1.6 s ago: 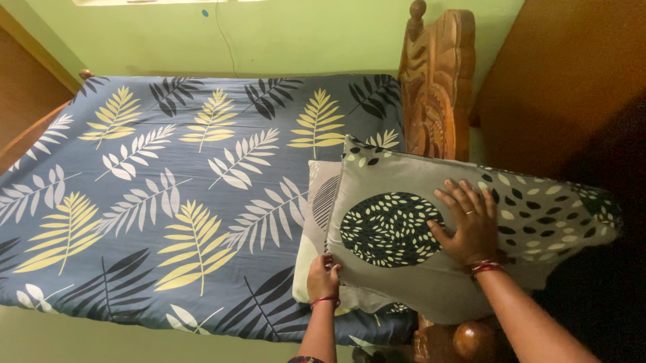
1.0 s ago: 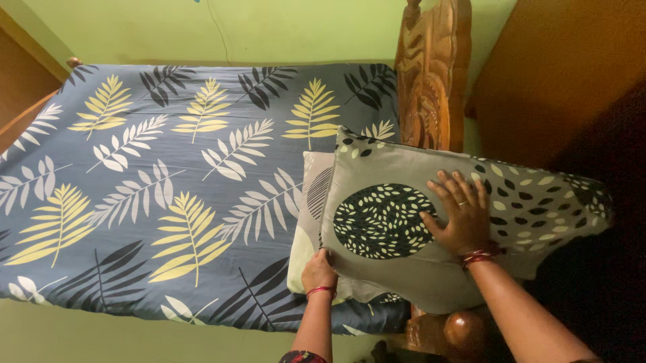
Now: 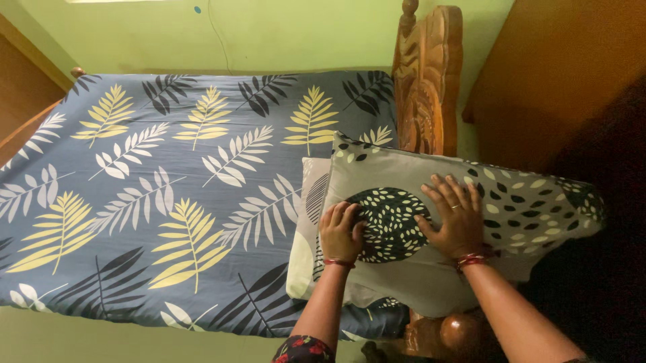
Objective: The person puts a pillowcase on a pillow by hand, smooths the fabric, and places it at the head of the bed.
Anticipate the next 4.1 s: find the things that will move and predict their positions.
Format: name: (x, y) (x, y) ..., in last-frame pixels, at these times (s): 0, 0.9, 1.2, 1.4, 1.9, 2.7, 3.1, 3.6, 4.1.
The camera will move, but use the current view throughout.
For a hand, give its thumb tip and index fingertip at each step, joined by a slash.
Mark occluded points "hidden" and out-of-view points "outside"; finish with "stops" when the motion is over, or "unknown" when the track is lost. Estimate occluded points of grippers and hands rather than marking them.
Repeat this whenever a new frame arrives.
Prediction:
left hand: (362, 221)/(356, 206) (359, 215)/(357, 201) (339, 190)/(342, 170) (338, 184)/(338, 175) (340, 178)/(334, 175) (352, 199)/(339, 193) (341, 187)/(335, 182) (356, 175)/(346, 173) (363, 195)/(348, 185)

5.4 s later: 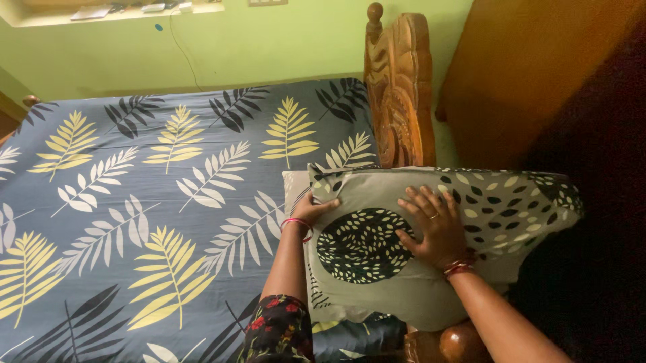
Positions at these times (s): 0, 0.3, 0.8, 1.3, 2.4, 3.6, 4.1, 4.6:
pillow in grey leaf-patterned pillowcase: (423, 237) (425, 239) (430, 241) (432, 241) (423, 234) (425, 227) stops
left hand: (338, 203)/(331, 192) (343, 208)/(310, 189) (361, 232)/(352, 216) (383, 237)/(385, 226) (406, 237)/(404, 228) (422, 249)/(418, 244) (427, 257)/(424, 254) (438, 242)/(434, 221)
right hand: (398, 229)/(402, 200) (402, 228)/(404, 202) (412, 222)/(415, 217) (410, 224)/(413, 220) (422, 235)/(425, 226) (442, 251)/(443, 242) (447, 251)/(451, 242) (460, 238)/(464, 231)

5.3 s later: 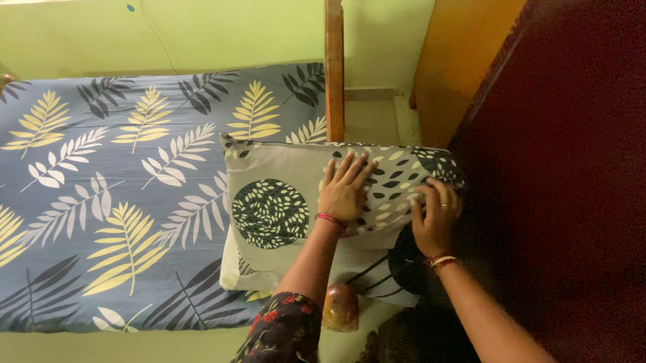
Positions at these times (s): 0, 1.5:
pillow in grey leaf-patterned pillowcase: (331, 210) (317, 214)
right hand: (411, 201)/(418, 190) (371, 251)/(385, 238)

